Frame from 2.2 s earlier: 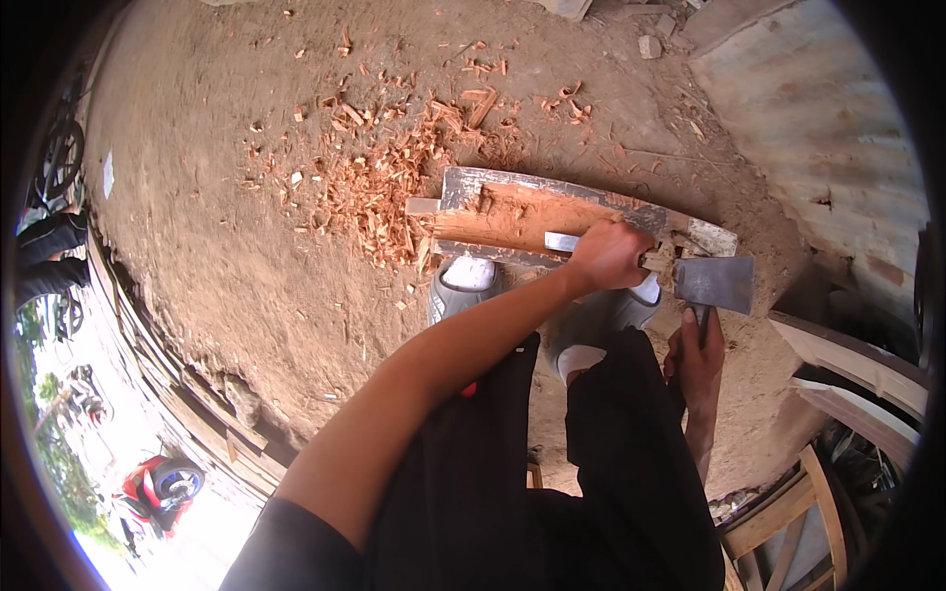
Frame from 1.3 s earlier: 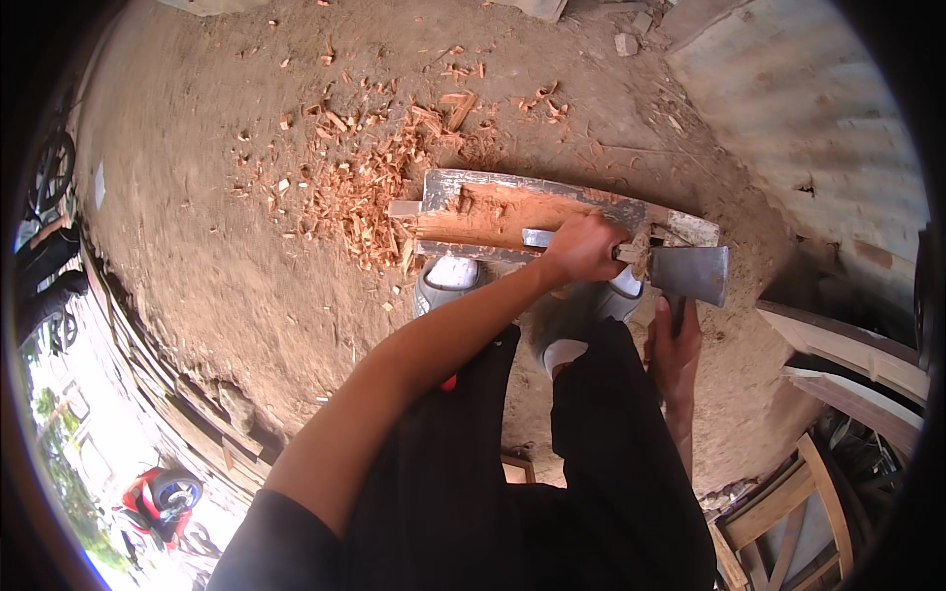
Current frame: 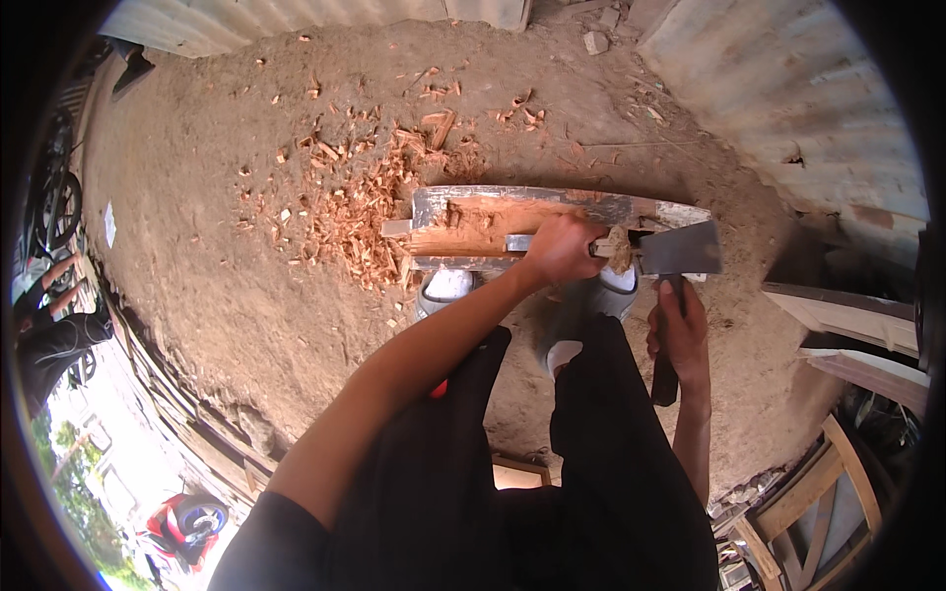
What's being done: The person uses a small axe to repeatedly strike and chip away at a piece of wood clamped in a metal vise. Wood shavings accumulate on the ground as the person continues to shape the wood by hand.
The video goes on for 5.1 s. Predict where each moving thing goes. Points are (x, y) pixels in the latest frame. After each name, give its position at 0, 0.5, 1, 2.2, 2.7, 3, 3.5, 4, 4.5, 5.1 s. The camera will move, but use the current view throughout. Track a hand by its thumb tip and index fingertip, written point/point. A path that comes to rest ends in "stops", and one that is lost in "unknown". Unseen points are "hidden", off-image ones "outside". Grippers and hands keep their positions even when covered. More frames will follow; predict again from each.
small axe with dark handle: (674, 266) (676, 271) (675, 260) (684, 266) (683, 279) (685, 278) (691, 279) (689, 263) (700, 261) (678, 268)
chisel with frayed wooden handle: (571, 245) (570, 243) (564, 244) (561, 258) (584, 246) (588, 244) (593, 248) (589, 238) (587, 243) (574, 244)
left hand: (599, 257)/(592, 244) (599, 254)/(594, 239) (595, 257)/(590, 240) (587, 275)/(590, 258) (609, 257)/(609, 244) (615, 255)/(614, 244) (622, 262)/(619, 249) (617, 247)/(616, 238) (616, 253)/(616, 239) (606, 259)/(603, 246)
right hand: (666, 282)/(657, 286) (651, 285)/(646, 291) (661, 279)/(655, 286) (672, 283)/(663, 289) (676, 298)/(664, 302) (679, 296)/(666, 298) (687, 295)/(674, 298) (679, 279)/(669, 283) (678, 274)/(670, 279) (671, 286)/(658, 290)

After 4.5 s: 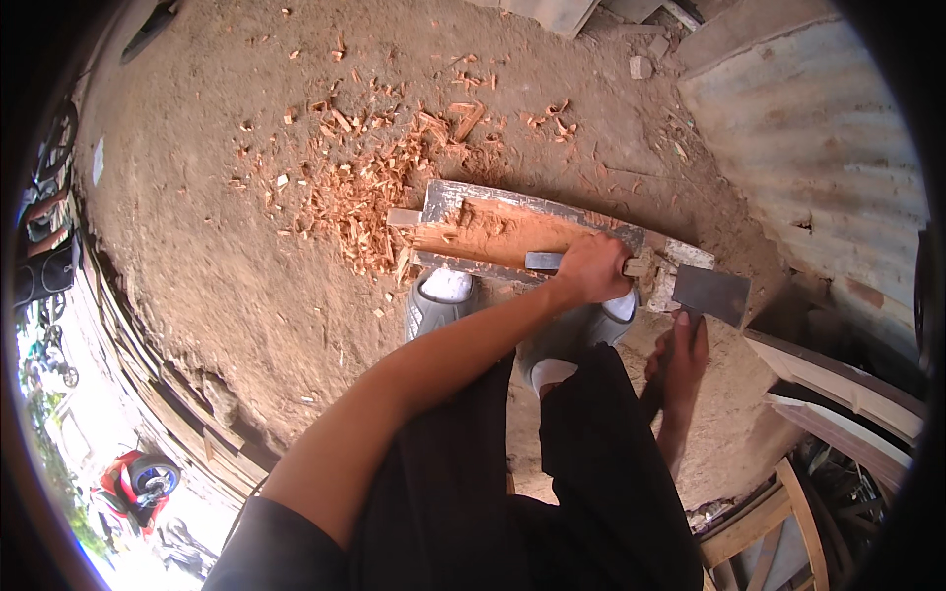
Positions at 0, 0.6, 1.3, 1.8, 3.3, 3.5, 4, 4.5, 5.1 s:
small axe with dark handle: (701, 306) (679, 309) (693, 322) (723, 283) (722, 245) (691, 245) (706, 275) (700, 265) (716, 271)
chisel with frayed wooden handle: (591, 264) (579, 264) (618, 265) (599, 201) (603, 203) (610, 218) (607, 222) (608, 227) (603, 228)
left hand: (618, 280)/(620, 266) (609, 285)/(607, 271) (639, 280)/(634, 264) (614, 215)/(614, 216) (616, 223)/(609, 221) (617, 234)/(604, 233) (614, 236)/(603, 234) (618, 241)/(611, 234) (614, 245)/(609, 234)
right hand: (678, 315)/(668, 317) (671, 325)/(656, 326) (689, 332)/(671, 333) (715, 295)/(697, 291) (698, 246)/(686, 247) (684, 258)/(676, 267) (678, 281)/(669, 290) (674, 267)/(661, 272) (695, 275)/(678, 278)

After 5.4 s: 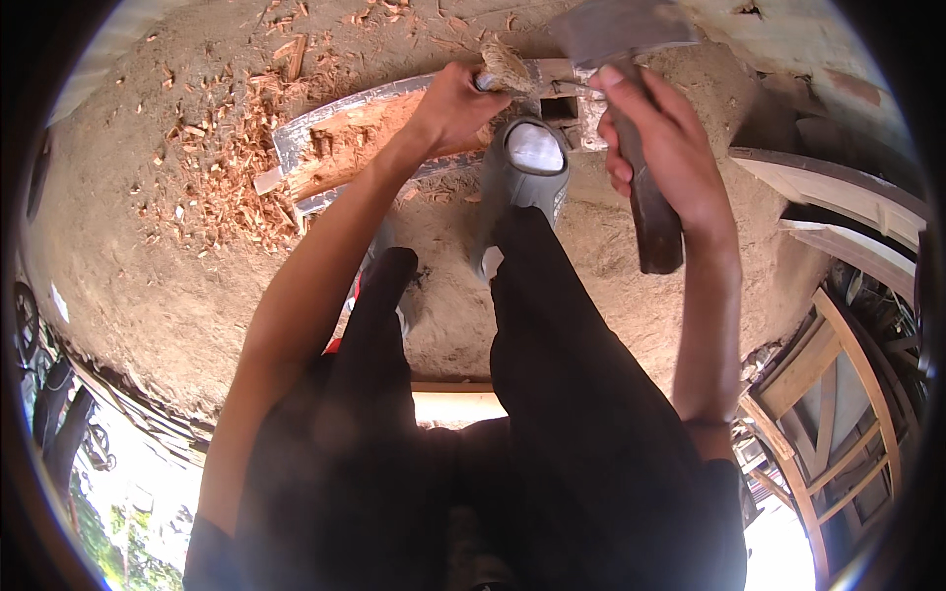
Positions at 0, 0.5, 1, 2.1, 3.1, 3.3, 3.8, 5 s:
small axe with dark handle: (624, 62) (651, 124) (650, 172) (700, 135) (646, 126) (636, 135) (658, 105) (640, 140)
chisel with frayed wooden handle: (483, 83) (507, 98) (496, 161) (494, 143) (504, 140) (500, 133) (495, 126) (500, 152)
left hand: (511, 95)/(503, 88) (517, 114)/(510, 113) (539, 178)/(529, 162) (531, 141)/(525, 130) (545, 137)/(528, 127) (540, 125)/(527, 123) (526, 120)/(520, 115) (544, 162)/(529, 140)
right hand: (610, 74)/(595, 92) (646, 139)/(633, 151) (651, 180)/(632, 191) (698, 154)/(667, 153) (651, 142)/(631, 151) (646, 153)/(626, 162) (658, 122)/(640, 126) (644, 149)/(625, 161)

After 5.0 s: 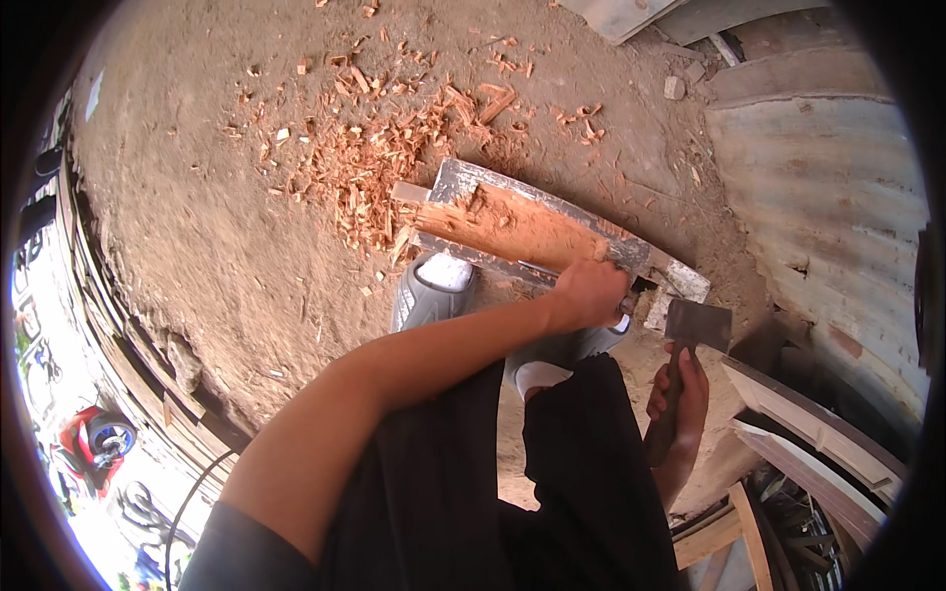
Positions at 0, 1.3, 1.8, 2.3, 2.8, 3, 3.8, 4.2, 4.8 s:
small axe with dark handle: (689, 338) (693, 345) (704, 341) (705, 345) (670, 331) (692, 339) (709, 352) (701, 350) (679, 343)
chisel with frayed wooden handle: (581, 288) (582, 290) (584, 291) (577, 284) (579, 274) (580, 272) (595, 285) (624, 291) (589, 279)
left hand: (610, 315)/(606, 292) (617, 305)/(610, 291) (622, 332)/(624, 305) (610, 318)/(626, 296) (612, 298)/(622, 277) (610, 298)/(620, 273) (624, 317)/(635, 301) (636, 324)/(657, 314) (603, 309)/(626, 298)
right hand: (690, 347)/(669, 346) (699, 356)/(675, 354) (711, 356)/(684, 350) (713, 360)/(685, 353) (665, 351)/(653, 347) (678, 343)/(663, 339) (698, 366)/(690, 351) (671, 373)/(680, 344) (649, 372)/(658, 351)

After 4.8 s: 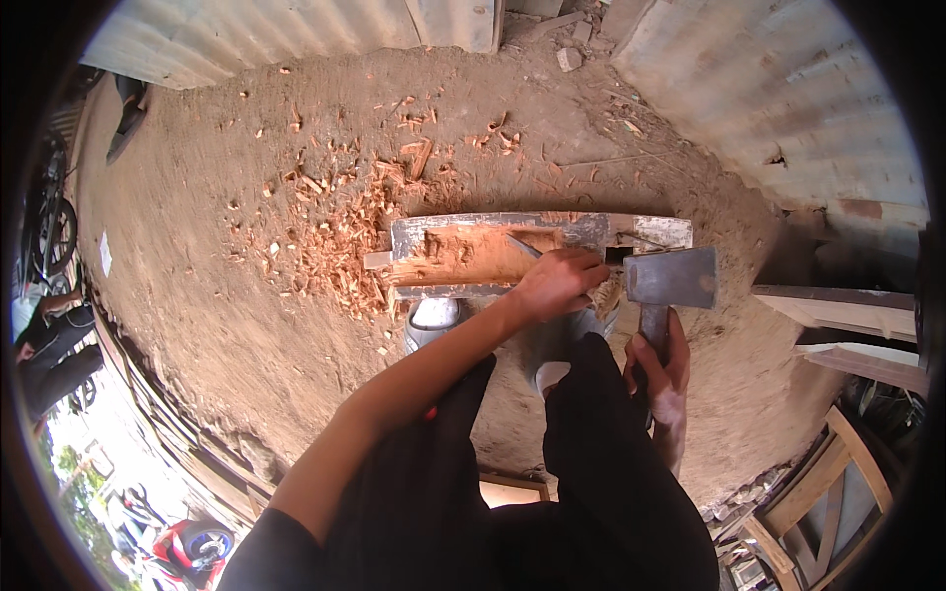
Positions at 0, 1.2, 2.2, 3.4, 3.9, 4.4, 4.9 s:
small axe with dark handle: (661, 295) (645, 312) (664, 326) (645, 326) (651, 331) (661, 324) (643, 315)
left hand: (585, 293)/(601, 275) (574, 303)/(591, 286) (580, 296)/(587, 289) (586, 286)/(602, 269) (591, 283)/(603, 268) (586, 285)/(599, 266) (584, 285)/(597, 262)
right hand: (637, 336)/(645, 312) (620, 339)/(626, 335) (645, 341)/(641, 340) (634, 331)/(625, 336) (629, 332)/(621, 335) (639, 328)/(633, 329) (632, 325)/(627, 329)

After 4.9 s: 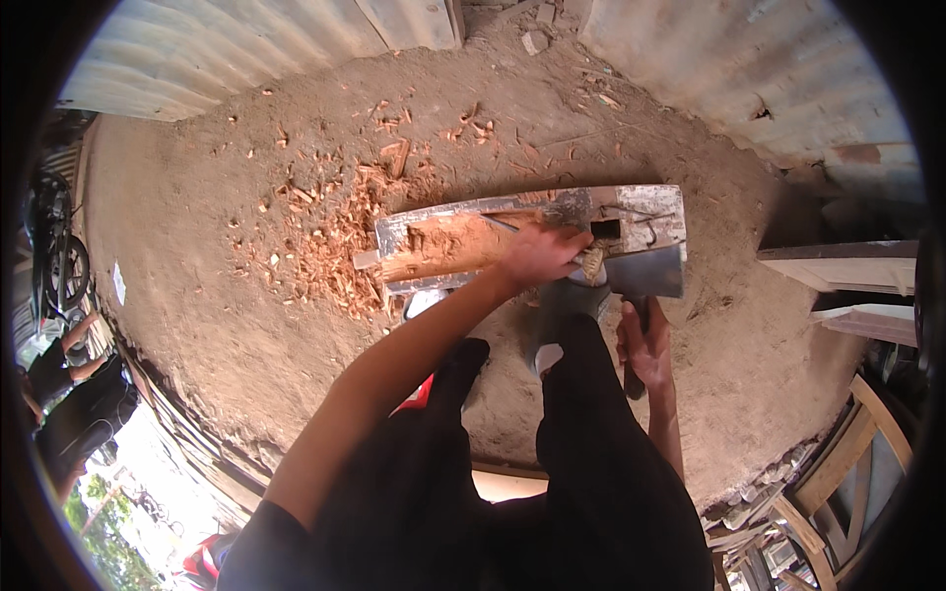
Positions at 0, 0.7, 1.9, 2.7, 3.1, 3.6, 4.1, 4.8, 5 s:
small axe with dark handle: (640, 288) (664, 291) (681, 276) (643, 263) (643, 264) (677, 245) (674, 242) (643, 278) (652, 283)
chisel with frayed wooden handle: (542, 244) (546, 241) (544, 230) (539, 226) (537, 225) (540, 222) (544, 223) (548, 230) (544, 238)
left hand: (577, 264)/(587, 239) (573, 267)/(589, 237) (576, 253)/(579, 227) (575, 243)/(576, 219) (573, 240)/(577, 215) (572, 240)/(572, 218) (574, 239)/(576, 214) (573, 251)/(572, 239) (567, 262)/(572, 248)
right hand: (628, 299)/(626, 305) (643, 299)/(636, 303) (650, 280)/(643, 285) (629, 272)/(628, 276) (620, 275)/(618, 273) (649, 260)/(646, 252) (657, 258)/(648, 255) (632, 293)/(624, 293) (639, 298)/(631, 298)

